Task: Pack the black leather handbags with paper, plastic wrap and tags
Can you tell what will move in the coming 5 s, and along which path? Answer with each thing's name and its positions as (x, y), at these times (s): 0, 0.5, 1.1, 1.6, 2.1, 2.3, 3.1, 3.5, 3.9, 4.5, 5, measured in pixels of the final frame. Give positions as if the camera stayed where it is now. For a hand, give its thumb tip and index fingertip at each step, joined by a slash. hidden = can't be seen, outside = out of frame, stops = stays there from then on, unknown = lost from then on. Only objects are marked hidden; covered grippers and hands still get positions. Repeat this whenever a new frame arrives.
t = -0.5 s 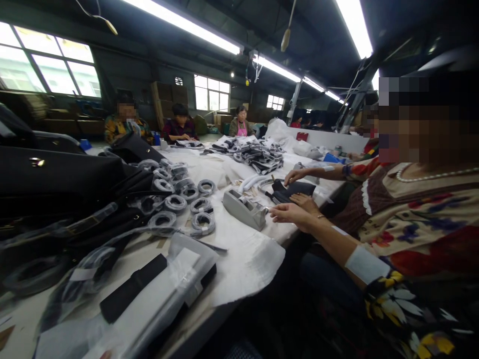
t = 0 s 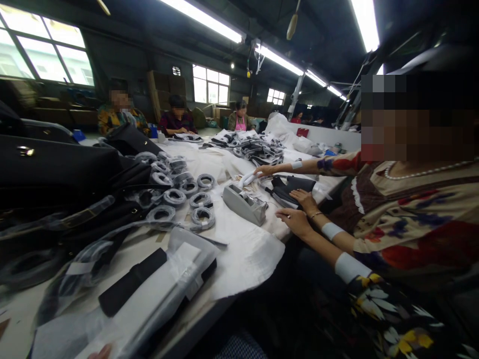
black leather handbag wrapped in white paper: hidden (137, 305) (114, 329) (122, 320) (129, 313) (121, 328) (126, 316) (129, 315) (135, 314) outside hidden
coiled strap in plastic wrap: (81, 267) (81, 267) (81, 267) (81, 267) (81, 267) (81, 267) (81, 267) (81, 267) (81, 267) (87, 263) (91, 260)
right hand: (277, 215)/(275, 216) (243, 273)/(236, 275) (104, 344)/(114, 333) unknown

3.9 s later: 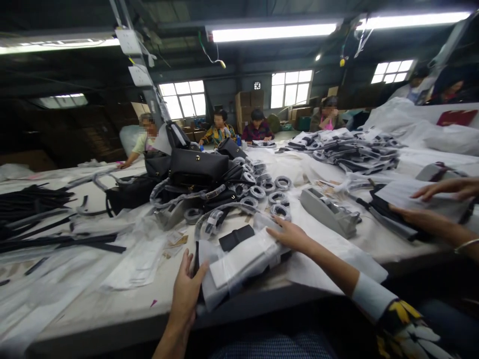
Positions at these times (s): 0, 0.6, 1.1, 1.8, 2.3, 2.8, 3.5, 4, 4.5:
black leather handbag wrapped in white paper: (239, 259) (229, 257) (224, 250) (224, 274) (231, 280) (235, 277) (241, 268) (238, 254) (237, 243)
coiled strap in plastic wrap: (213, 220) (215, 220) (217, 220) (213, 205) (228, 197) (230, 197) (224, 202) (217, 203) (211, 205)
left hand: (204, 257)/(188, 249) (159, 274)/(177, 262) (217, 212)/(215, 218) (213, 207)/(217, 212) (215, 208)/(218, 215) (222, 211)/(228, 218) (231, 212)/(219, 205) unknown
right hand: (269, 229)/(272, 217) (269, 217)/(264, 212) (235, 271)/(215, 252) (205, 203)/(223, 227) unknown

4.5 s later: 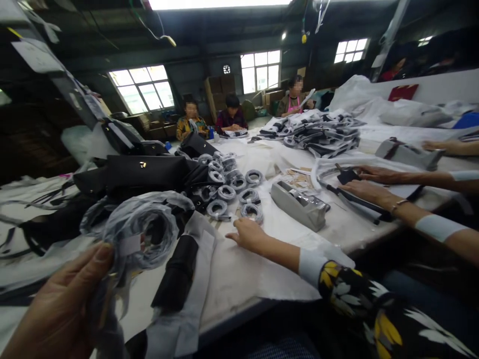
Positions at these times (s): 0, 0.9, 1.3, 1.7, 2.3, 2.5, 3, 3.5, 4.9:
black leather handbag wrapped in white paper: (174, 287) (133, 346) outside outside outside outside outside outside outside
coiled strap in plastic wrap: (146, 232) (132, 242) (134, 244) (126, 246) (134, 244) (124, 249) (107, 274) (135, 253) (153, 252)
strip of clear tape: hidden (216, 218) (160, 247) (125, 264) (98, 254) (86, 259) (103, 263) (120, 268) (123, 273)
left hand: (123, 250)/(113, 246) (110, 255)/(137, 235) (114, 265)/(143, 234) (111, 266)/(135, 230) (114, 262)/(75, 225) (99, 275)/(102, 228) (109, 293)/(124, 269) unknown
right hand: (228, 235)/(235, 229) (230, 230)/(229, 228) (164, 256)/(164, 251) (113, 259)/(143, 266) (99, 264)/(134, 263) (110, 258)/(133, 266) unknown

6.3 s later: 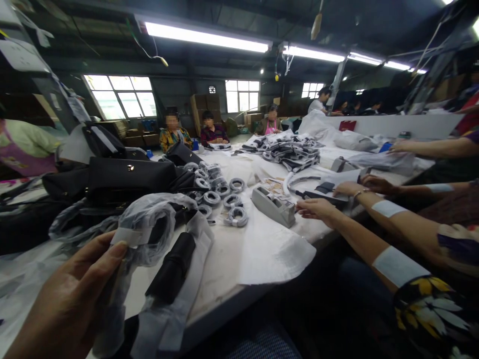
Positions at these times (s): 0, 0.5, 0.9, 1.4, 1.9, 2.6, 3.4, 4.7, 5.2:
black leather handbag wrapped in white paper: (171, 284) (163, 306) hidden hidden hidden hidden hidden (190, 219) (179, 244)
coiled strap in plastic wrap: (148, 229) (159, 224) (170, 221) (178, 222) (189, 217) (174, 223) (174, 220) (207, 195) (203, 201)
strip of clear tape: hidden (279, 214) (144, 250) (145, 250) (163, 240) (149, 245) (152, 239) hidden hidden
left hand: (134, 239)/(125, 231) (148, 240)/(144, 229) (154, 247)/(156, 235) (153, 256)/(154, 244) (159, 259)/(157, 242) (147, 254)/(154, 239) (147, 246)/(150, 238) (52, 204)/(56, 203) (192, 317)/(157, 289)
right hand: (294, 202)/(296, 207) (284, 219)/(282, 219) (152, 262)/(164, 270) (142, 260)/(175, 267) (175, 247)/(187, 252) (156, 252)/(159, 247) (156, 246)/(145, 239) unknown

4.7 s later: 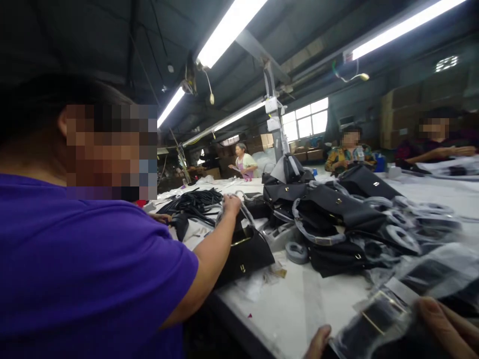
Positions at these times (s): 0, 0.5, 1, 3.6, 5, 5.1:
black leather handbag wrapped in white paper: (419, 324) outside outside stops
coiled strap in plastic wrap: (430, 277) (423, 286) (415, 282) (415, 282) hidden hidden
hang tags on a string: hidden hidden hidden (283, 225) (303, 250) (294, 249)
left hand: (277, 216)/(276, 213) outside/(322, 337) (279, 295)/(278, 292) (279, 212)/(277, 213) (298, 226)/(297, 228) (295, 226)/(294, 230)

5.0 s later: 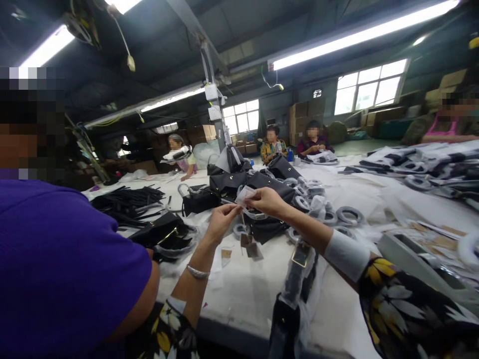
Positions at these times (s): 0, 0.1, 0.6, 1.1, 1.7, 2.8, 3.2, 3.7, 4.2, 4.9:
hang tags on a string: (249, 227) (242, 229) (239, 223) (218, 210) (231, 231) (313, 222) (342, 255) (402, 286) (376, 253) (324, 291)
left hand: (244, 208)/(243, 210) (242, 208)/(241, 212) (227, 189)/(227, 192) (211, 191)/(208, 195) (237, 191)/(235, 195) (303, 181)/(301, 186) (339, 203)/(329, 204) (368, 189)/(354, 178) (382, 213)/(369, 199) (293, 267)/(292, 264)
right hand: (245, 203)/(245, 206) (245, 202)/(244, 206) (242, 237)/(238, 224) (260, 216)/(248, 212) (241, 197)/(240, 185) (354, 232)/(344, 222) (387, 245)/(384, 235) (382, 277)/(382, 267) (363, 265)/(367, 232) (324, 281)/(320, 290)

